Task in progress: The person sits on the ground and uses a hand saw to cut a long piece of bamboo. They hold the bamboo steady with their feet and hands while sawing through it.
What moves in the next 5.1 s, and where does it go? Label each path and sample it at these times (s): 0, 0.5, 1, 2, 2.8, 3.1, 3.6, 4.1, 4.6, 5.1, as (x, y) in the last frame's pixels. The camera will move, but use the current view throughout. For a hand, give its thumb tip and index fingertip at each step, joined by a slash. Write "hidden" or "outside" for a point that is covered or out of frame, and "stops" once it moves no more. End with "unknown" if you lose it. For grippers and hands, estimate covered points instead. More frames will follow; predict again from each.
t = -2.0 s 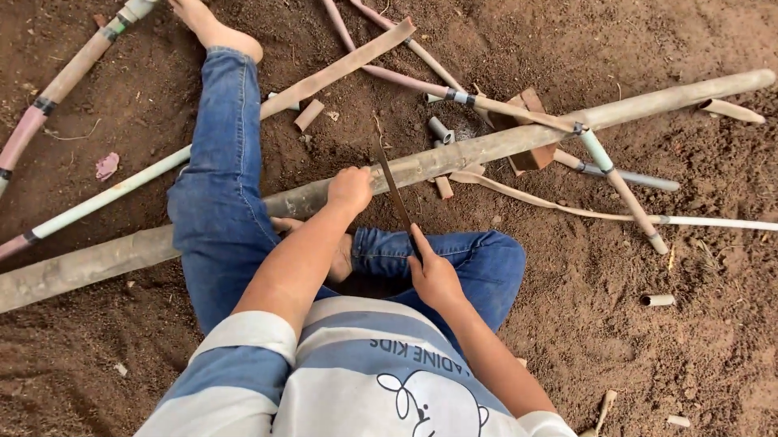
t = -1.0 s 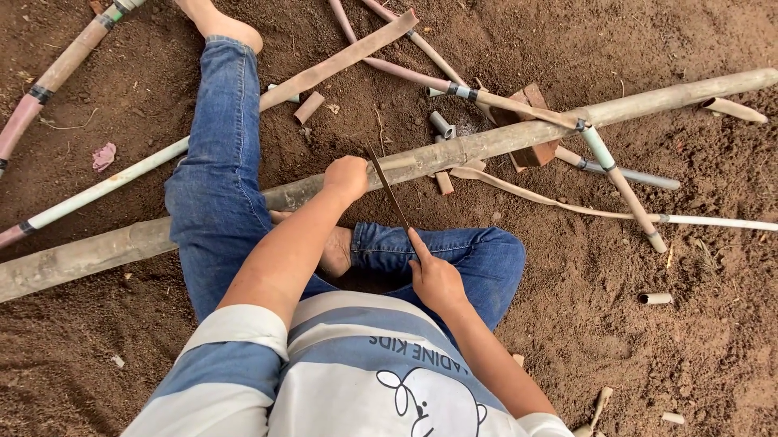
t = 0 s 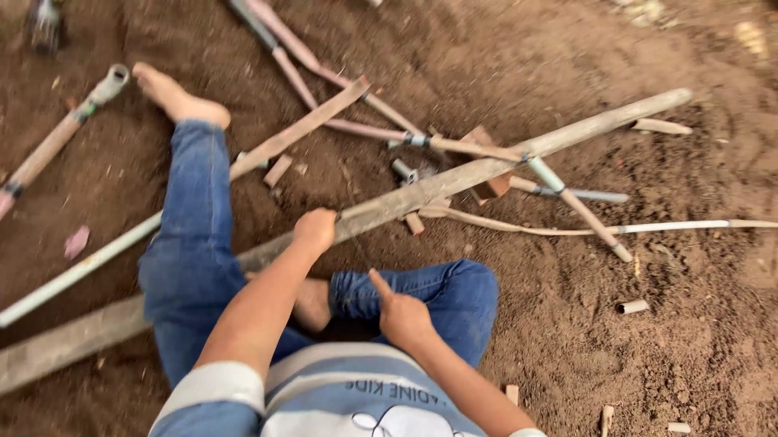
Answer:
hand saw with black handle: (362, 252) (359, 252) (354, 243) (358, 247) (359, 244) (362, 234) (368, 239) (367, 241) (362, 239) (361, 236)
right hand: (385, 305)/(374, 270) (387, 308)/(377, 272) (384, 298)/(375, 263) (385, 302)/(378, 266) (385, 300)/(379, 263) (383, 292)/(382, 256) (392, 297)/(388, 259) (388, 299)/(386, 261) stops

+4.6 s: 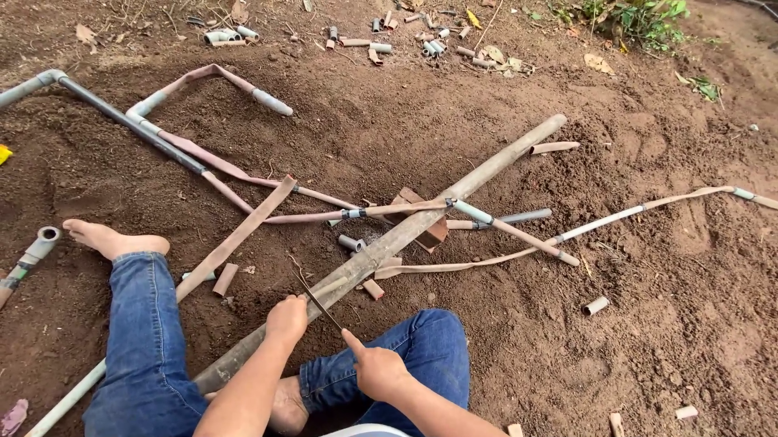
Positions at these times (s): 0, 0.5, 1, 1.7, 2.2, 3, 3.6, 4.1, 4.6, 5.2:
hand saw with black handle: (328, 314) (328, 312) (333, 312) (331, 308) (329, 314) (329, 323) (334, 313) (342, 315) (341, 316) (353, 308)
short beige pipe piece: (319, 294) (315, 296) (316, 297) (316, 297) (320, 297) (321, 301) (317, 294) (330, 292) (328, 289) (324, 255)
left hand: (301, 306)/(301, 306) (302, 310)/(300, 311) (267, 249)/(252, 233) (119, 192)/(85, 224) (312, 303)/(312, 286) (305, 313)/(303, 315) (302, 305)/(301, 307) (315, 308)/(314, 304) (311, 305)/(314, 300) (311, 270)/(308, 256)
right hand: (361, 366)/(351, 327) (363, 364)/(351, 327) (364, 363)/(352, 328) (362, 362)/(352, 325) (359, 368)/(351, 330) (361, 377)/(351, 337) (363, 363)/(357, 328) (373, 365)/(362, 334) (371, 367)/(360, 334) (377, 386)/(376, 341)

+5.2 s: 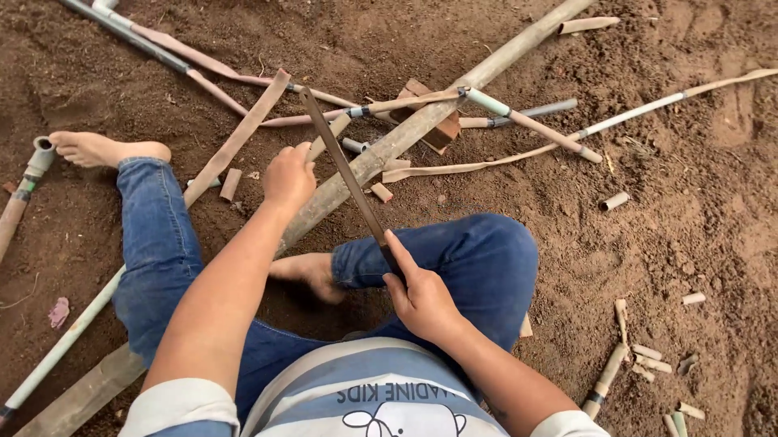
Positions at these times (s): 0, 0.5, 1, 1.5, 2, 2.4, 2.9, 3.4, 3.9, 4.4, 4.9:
hand saw with black handle: (359, 197) (373, 193) (411, 178) (445, 149) (419, 129) (395, 159) (380, 179) (377, 181) (373, 185) (366, 174) (368, 175)
short beige pipe piece: (321, 141) (319, 142) (309, 132) (301, 60) (349, 111) (366, 164) (373, 165) (372, 167) (371, 162) (366, 165) (365, 162)
left hand: (310, 165)/(305, 151) (303, 163)/(304, 146) (294, 153)/(294, 142) (278, 84)/(279, 70) (323, 122)/(332, 121) (360, 173)/(359, 171) (363, 177)/(362, 170) (363, 179)/(362, 174) (358, 175)/(357, 175) (350, 179)/(351, 179) (348, 175)/(350, 174)
right hand: (392, 276)/(388, 232) (401, 295)/(406, 242) (428, 273)/(441, 226) (456, 243)/(464, 202) (431, 208)/(438, 175) (412, 222)/(418, 191) (406, 231)/(401, 204) (408, 231)/(397, 201) (401, 238)/(387, 203) (393, 229)/(386, 195) (393, 232)/(388, 195)

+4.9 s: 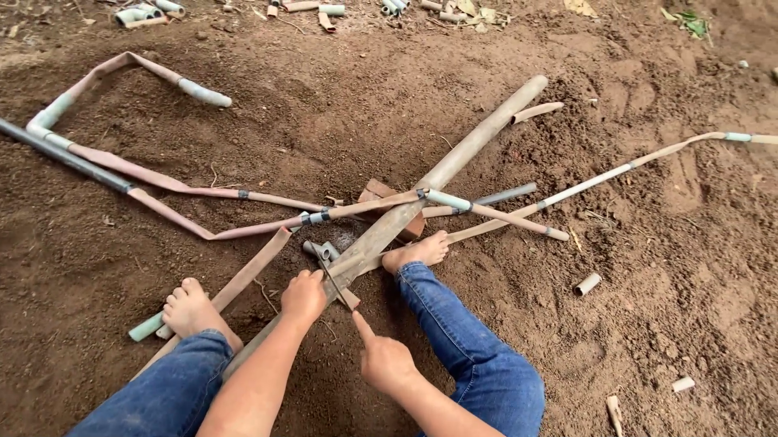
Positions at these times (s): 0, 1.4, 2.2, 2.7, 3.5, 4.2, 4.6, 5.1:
hand saw with black handle: (340, 293) (350, 298) (351, 305) (351, 301) (348, 300) (343, 292) (344, 288) (341, 286)
right hand: (370, 356)/(363, 312) (376, 372)/(374, 325) (374, 375)/(373, 327) (375, 374)/(375, 326) (373, 368)/(372, 323) (366, 355)/(365, 310) stops

